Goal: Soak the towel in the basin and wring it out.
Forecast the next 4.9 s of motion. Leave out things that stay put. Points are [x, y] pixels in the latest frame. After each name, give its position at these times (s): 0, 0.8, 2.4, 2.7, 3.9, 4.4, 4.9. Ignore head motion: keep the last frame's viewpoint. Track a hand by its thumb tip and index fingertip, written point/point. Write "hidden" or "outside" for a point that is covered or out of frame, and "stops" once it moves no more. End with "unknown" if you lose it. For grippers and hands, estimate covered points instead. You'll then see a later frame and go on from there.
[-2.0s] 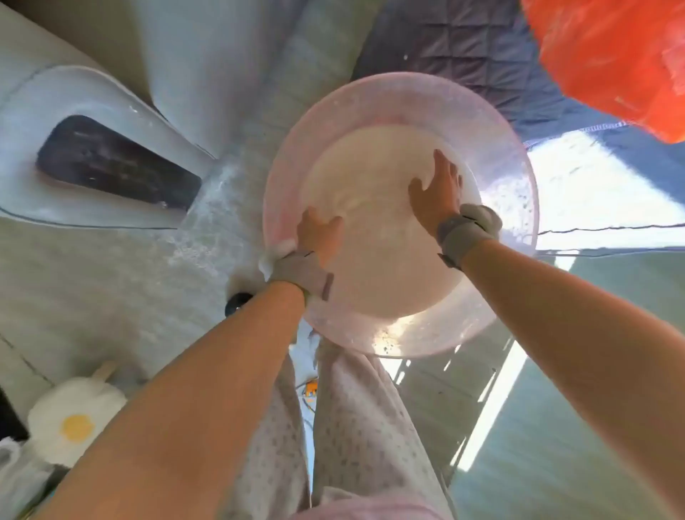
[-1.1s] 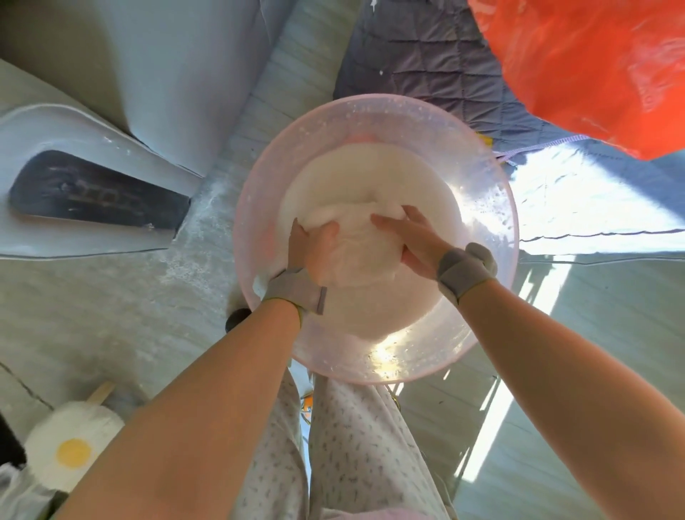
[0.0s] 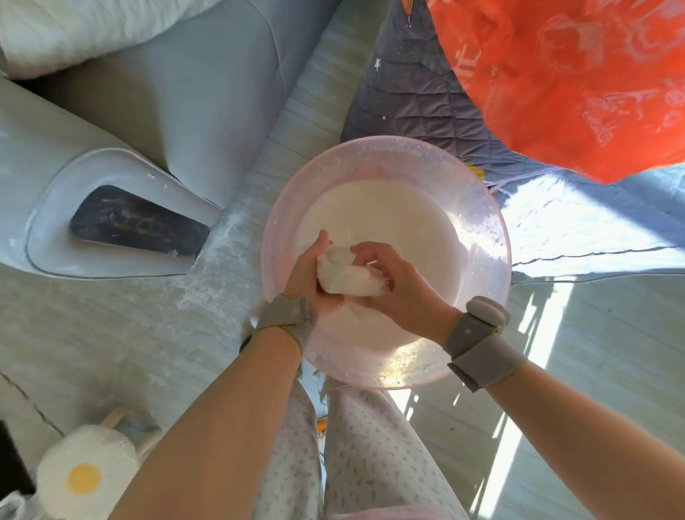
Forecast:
white towel: [350, 276] [367, 266] [374, 283] [375, 277] [370, 285] [377, 295] [349, 278]
left hand: [329, 232]/[350, 249] [377, 221]/[368, 228] [381, 297]/[353, 275] [386, 284]/[377, 291] [355, 291]/[347, 280] [354, 308]/[347, 292] [352, 307]/[326, 272]
right hand: [343, 297]/[350, 270] [379, 252]/[365, 259] [373, 245]/[370, 256] [394, 221]/[364, 240] unknown

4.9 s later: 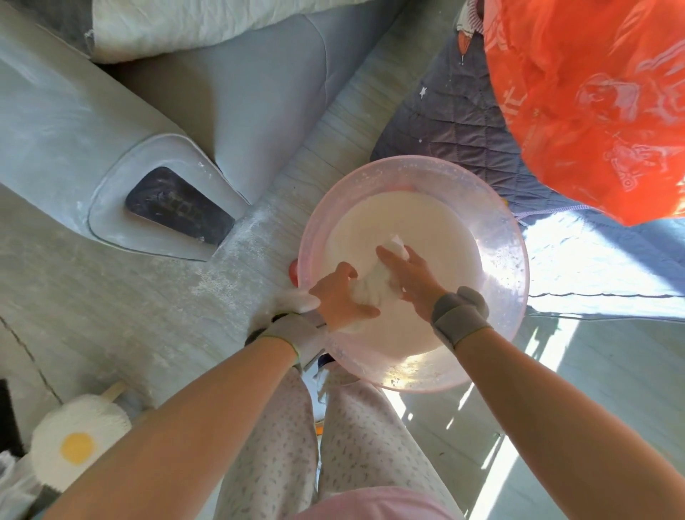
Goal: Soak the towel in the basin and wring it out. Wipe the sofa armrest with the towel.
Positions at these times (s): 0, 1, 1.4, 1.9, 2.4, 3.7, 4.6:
white towel: [377, 281] [93, 244] outside [6, 177] [11, 104] [82, 83] [102, 89]
left hand: [379, 307]/[356, 272] [38, 293]/[43, 266] outside outside/[2, 167] outside [25, 127]/[24, 128] [62, 182]/[48, 206]
right hand: [380, 246]/[384, 246] [99, 189]/[100, 187] outside outside/[20, 149] [16, 84]/[30, 84] [70, 64]/[94, 55] [106, 103]/[96, 80]

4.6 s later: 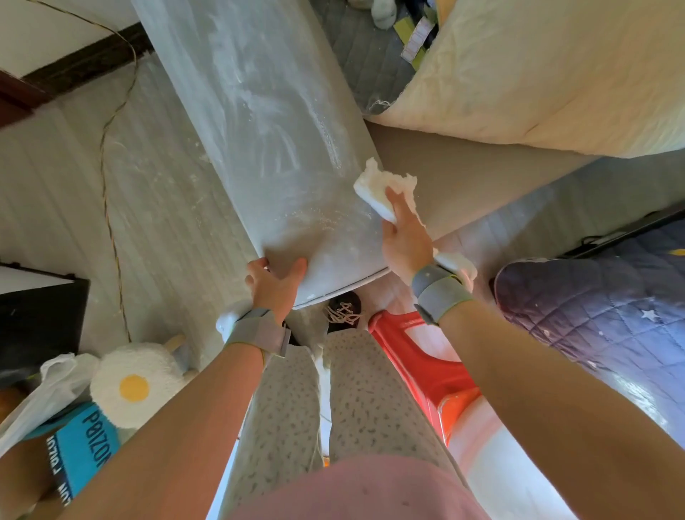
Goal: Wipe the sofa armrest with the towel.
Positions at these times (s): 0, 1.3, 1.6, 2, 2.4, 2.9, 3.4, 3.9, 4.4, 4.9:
white towel: [390, 198] [312, 246] [309, 262] [285, 265] [288, 289] [294, 329] [396, 218] [364, 226] [332, 152] [344, 209]
left hand: [303, 258]/[270, 258] [231, 275]/[258, 277] [219, 278]/[242, 280] [210, 262]/[231, 263] [198, 277]/[216, 277] [227, 288]/[229, 289] [306, 264]/[300, 281] [321, 253]/[288, 269] [319, 258]/[289, 275] [318, 259]/[281, 272]
right hand: [387, 216]/[386, 184] [322, 277]/[307, 244] [306, 297]/[283, 280] [273, 301]/[263, 270] unknown

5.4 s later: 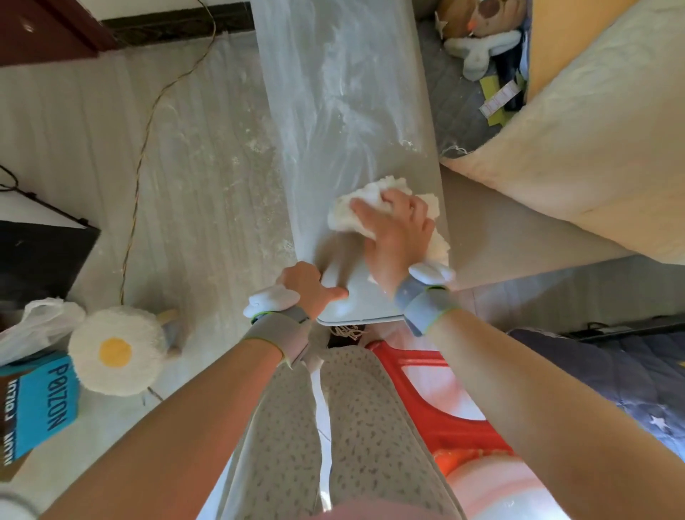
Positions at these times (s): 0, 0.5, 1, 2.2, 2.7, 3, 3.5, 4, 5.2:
white towel: [387, 218] [359, 201] [357, 238] [324, 199] [344, 294] [335, 270] [317, 219] [422, 253] [418, 168]
left hand: [346, 290]/[314, 296] [327, 296]/[324, 299] [307, 307]/[319, 295] [260, 324]/[275, 323] [252, 310]/[253, 311] [244, 324]/[245, 325] [268, 270]/[272, 258] [355, 282]/[379, 222] [342, 54]/outside
right hand: [373, 240]/[351, 206] [372, 214]/[343, 186] [334, 257]/[315, 243] [295, 218]/[296, 215] [323, 317]/[321, 327] unknown

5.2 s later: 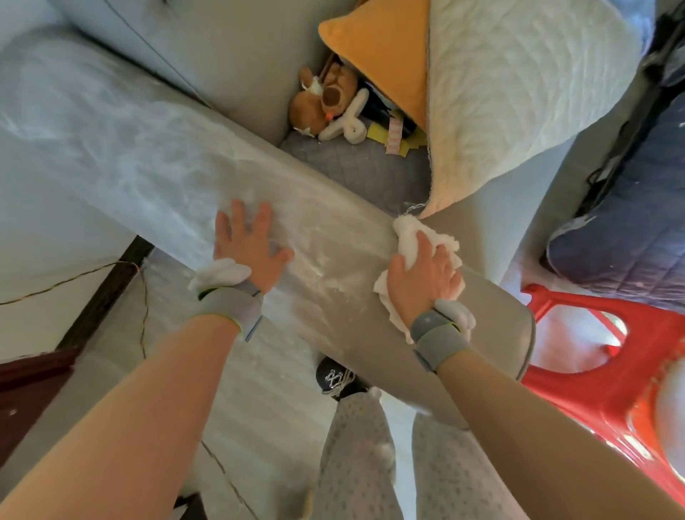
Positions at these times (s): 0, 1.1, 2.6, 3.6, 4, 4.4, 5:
white towel: [417, 263] [415, 249] [291, 230] [436, 311] [434, 304] [325, 285] [325, 274]
left hand: [288, 247]/[263, 201] [294, 246]/[268, 206] [226, 235]/[239, 200] [263, 229]/[250, 203] [263, 228]/[251, 197] stops
right hand: [402, 256]/[422, 231] [397, 238]/[411, 219] [285, 228]/[277, 227] [464, 323]/[476, 282] [418, 289]/[464, 282] [312, 292]/[333, 277] [300, 290]/[326, 270]

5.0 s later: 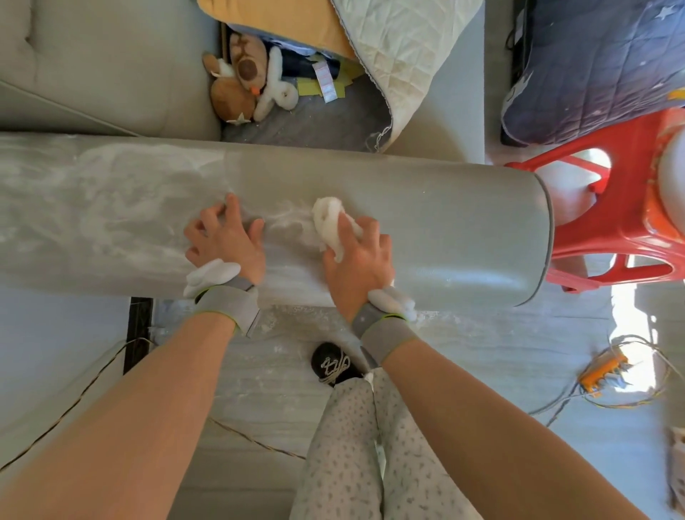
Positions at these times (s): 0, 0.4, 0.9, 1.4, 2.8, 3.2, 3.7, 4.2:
white towel: [337, 232] [369, 226] [304, 225] [253, 245] [448, 234] [441, 179] [371, 221] [354, 136]
left hand: [257, 220]/[231, 196] [254, 220]/[229, 197] [227, 223]/[228, 196] [209, 234]/[224, 200] [244, 229]/[231, 204] stops
right hand: [323, 259]/[336, 228] [366, 225]/[377, 198] [302, 224]/[305, 196] [249, 266]/[253, 237] [453, 203]/[462, 162] [437, 160]/[440, 122] [367, 222]/[357, 186] [357, 128]/[366, 103]

